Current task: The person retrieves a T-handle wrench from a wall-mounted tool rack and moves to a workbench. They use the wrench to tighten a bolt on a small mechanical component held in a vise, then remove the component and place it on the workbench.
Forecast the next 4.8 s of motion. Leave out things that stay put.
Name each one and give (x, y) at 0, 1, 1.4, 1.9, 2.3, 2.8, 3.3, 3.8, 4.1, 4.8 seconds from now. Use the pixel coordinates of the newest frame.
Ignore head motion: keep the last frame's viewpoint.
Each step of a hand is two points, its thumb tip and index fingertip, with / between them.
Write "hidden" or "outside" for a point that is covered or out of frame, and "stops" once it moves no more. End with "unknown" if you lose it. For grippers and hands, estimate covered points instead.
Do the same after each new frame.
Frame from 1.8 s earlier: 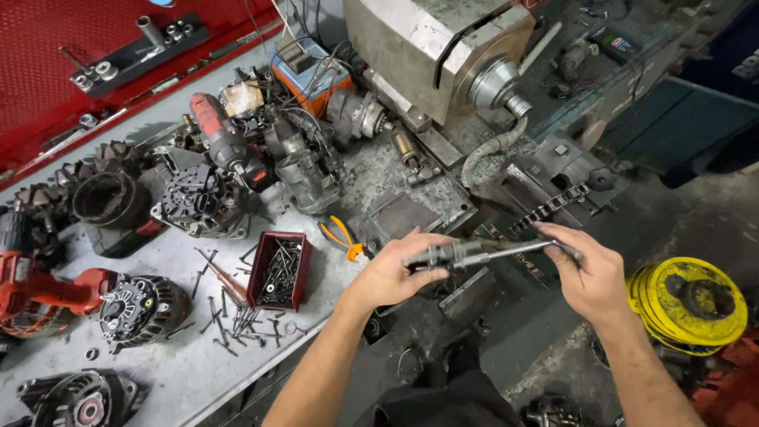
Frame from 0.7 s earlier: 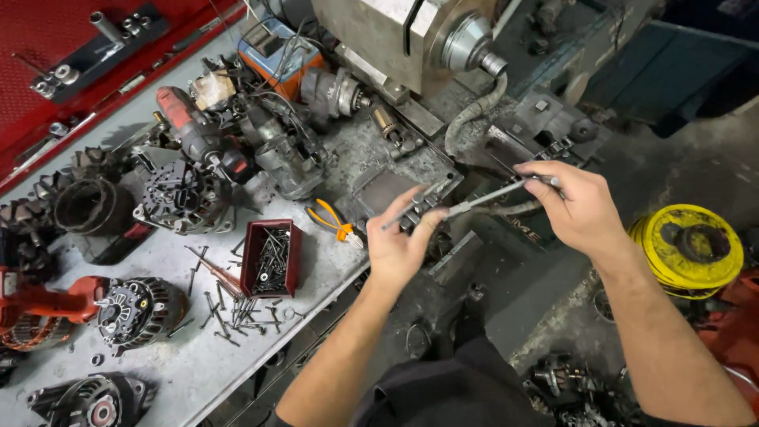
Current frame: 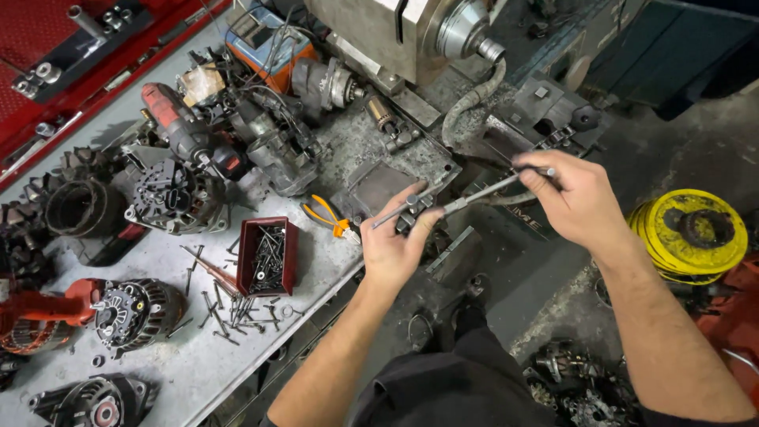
steel T-handle socket wrench: (489, 190) (487, 188) (497, 188) (498, 195) (470, 197) (475, 203) (480, 212) (478, 204) (479, 212) (477, 203)
metal bearing puller with sliding bar handle: (414, 208) (422, 212) (424, 205) (418, 211) (414, 206) (414, 223) (417, 229) (412, 231) (413, 226) (412, 221)
left hand: (440, 214)/(421, 187) (446, 215)/(428, 188) (449, 214)/(431, 184) (445, 222)/(433, 190) (422, 227)/(417, 193) (419, 254)/(416, 212) (416, 262)/(422, 218) (412, 265)/(419, 221) (410, 262)/(421, 221) (407, 253)/(419, 208)
right hand: (523, 177)/(519, 164) (519, 182)/(509, 153) (526, 183)/(517, 157) (516, 187)/(499, 179) (503, 179)/(491, 175) (506, 180)/(499, 183) (514, 196)/(507, 164) (490, 199)/(483, 189) (493, 197)/(487, 193) (482, 200)/(480, 196)

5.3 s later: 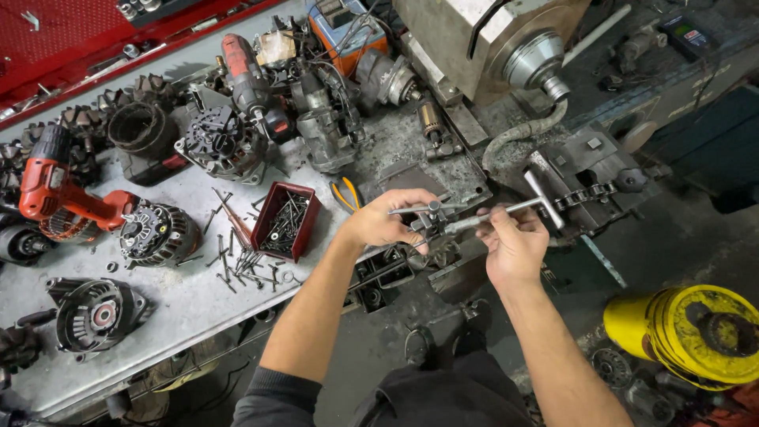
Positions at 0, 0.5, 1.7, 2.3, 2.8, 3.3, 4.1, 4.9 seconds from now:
steel T-handle socket wrench: (500, 211) (499, 212) (490, 208) (488, 191) (489, 190) (484, 194) (486, 199) (484, 203)
metal bearing puller with sliding bar handle: (433, 217) (432, 221) (425, 215) (427, 213) (427, 215) (426, 217) (424, 223) (426, 231)
right hand: (497, 210)/(499, 208) (498, 209)/(501, 202) (491, 206)/(491, 201) (484, 193)/(484, 190) (481, 192)/(480, 190) (525, 179)/(504, 162) (516, 185)/(515, 164) (517, 175)/(504, 181)

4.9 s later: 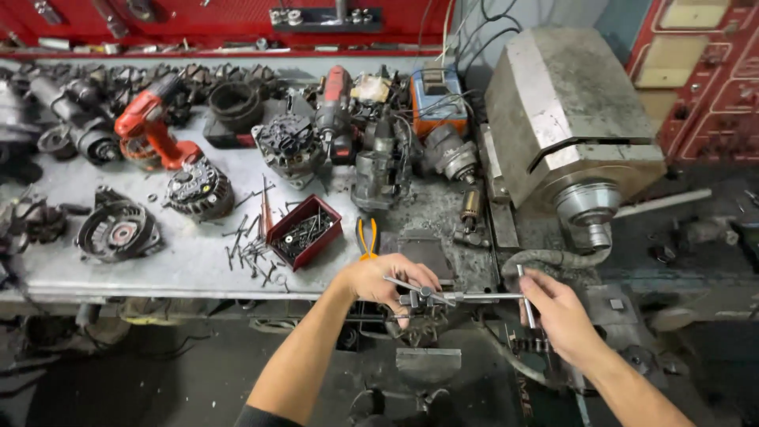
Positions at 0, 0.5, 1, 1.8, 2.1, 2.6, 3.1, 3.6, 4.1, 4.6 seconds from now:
steel T-handle socket wrench: (486, 297) (493, 292) (497, 301) (489, 319) (486, 322) (490, 313) (488, 311) (486, 312) (487, 314) (484, 307)
left hand: (406, 322)/(434, 293) (414, 320)/(448, 285) (408, 321)/(447, 291) (407, 322)/(440, 299) (403, 317)/(434, 297) stops
right hand: (527, 285)/(514, 285) (527, 295)/(526, 291) (510, 317)/(545, 262) (519, 326)/(512, 311) (516, 327)/(511, 312) (520, 319)/(531, 281) (515, 334)/(541, 284) (526, 313)/(519, 324) (528, 311)/(519, 326) (515, 338)/(524, 295)

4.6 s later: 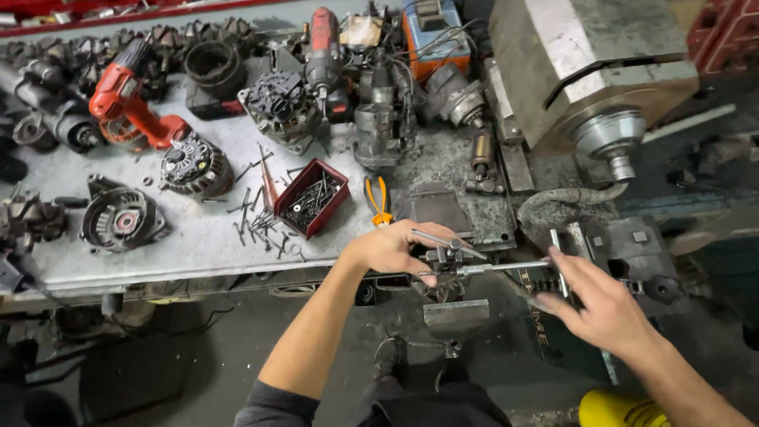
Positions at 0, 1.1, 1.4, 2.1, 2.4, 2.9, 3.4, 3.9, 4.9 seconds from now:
steel T-handle socket wrench: (510, 266) (511, 279) (520, 274) (516, 272) (519, 274) (505, 285) (514, 283) (518, 287) (548, 256)
metal bearing puller with sliding bar handle: (448, 253) (443, 260) (447, 260) (448, 255) (451, 256) (447, 264) (450, 254) (453, 254) (467, 268)
left hand: (429, 289)/(455, 256) (457, 287)/(463, 260) (458, 297)/(468, 261) (463, 292)/(473, 253) (461, 290)/(469, 250) (454, 293)/(473, 266) (456, 289)/(475, 259) (458, 288)/(477, 254) (470, 297)/(482, 260)
right hand: (545, 295)/(553, 250) (533, 269)/(523, 277) (583, 249)/(549, 258) (558, 255)/(546, 258) (539, 305)/(551, 249) (525, 295)/(520, 280) (544, 256)/(520, 284) (558, 270)/(525, 277) (587, 250)/(574, 260)

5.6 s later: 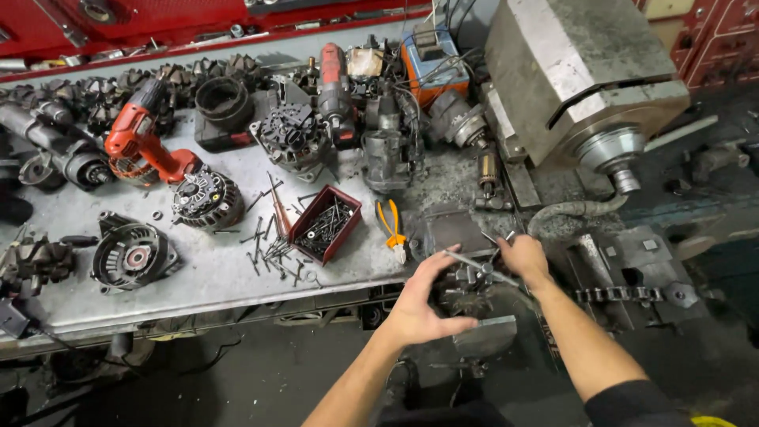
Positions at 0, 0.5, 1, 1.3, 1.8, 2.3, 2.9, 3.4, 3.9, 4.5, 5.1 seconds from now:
metal bearing puller with sliding bar handle: (477, 275) (464, 276) (457, 284) (456, 276) (480, 264) (478, 262) (461, 265) (472, 262) (471, 261) (471, 259) (462, 275)
left hand: (471, 324)/(454, 255) (471, 327)/(465, 257) (472, 322)/(464, 256) (473, 323)/(468, 258) (470, 325)/(465, 257) (471, 294)/(462, 252) (484, 297)/(463, 252) (484, 307)/(463, 254) (471, 281)/(465, 253) (481, 292)/(465, 254) (480, 294)/(468, 259)
right hand: (499, 240)/(512, 249) (496, 275)/(453, 260) (456, 340)/(439, 254) (447, 282)/(455, 264) (503, 231)/(518, 240) (438, 324)/(458, 319) (451, 252)/(455, 240) (511, 269)/(503, 236) (442, 303)/(424, 274) (523, 277)/(526, 239) (465, 273)/(476, 247)

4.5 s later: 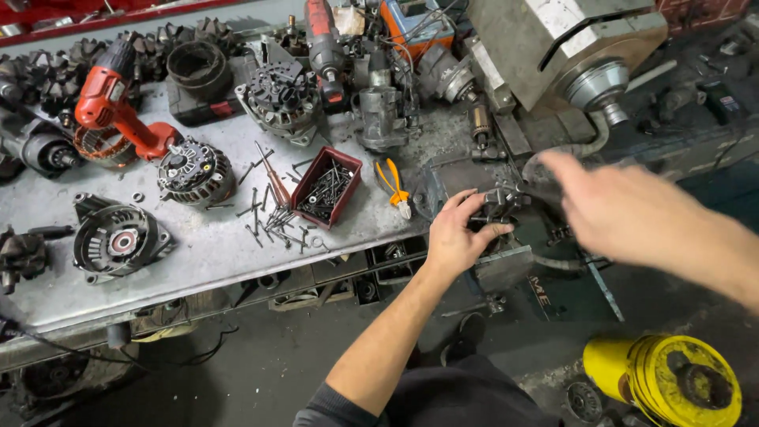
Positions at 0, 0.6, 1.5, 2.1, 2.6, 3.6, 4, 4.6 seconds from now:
steel T-handle socket wrench: hidden hidden hidden hidden hidden (569, 249) (553, 231) (545, 231)
metal bearing puller with sliding bar handle: (500, 198) (492, 216) (501, 208) (502, 207) (497, 205) (496, 202) (487, 196) (485, 195)
left hand: (510, 231)/(490, 198) (509, 234)/(493, 202) (511, 237)/(490, 201) (511, 238)/(492, 205) (482, 248)/(470, 191) (489, 214)/(489, 195) (486, 210)/(484, 196) (497, 224)/(485, 194)
right hand: (563, 201)/(559, 167) (499, 209)/(508, 183) (491, 163)/(501, 148) (543, 201)/(562, 217) (522, 213)/(502, 182) (591, 259)/(619, 270) (566, 243)/(597, 250) (564, 249)/(595, 250)

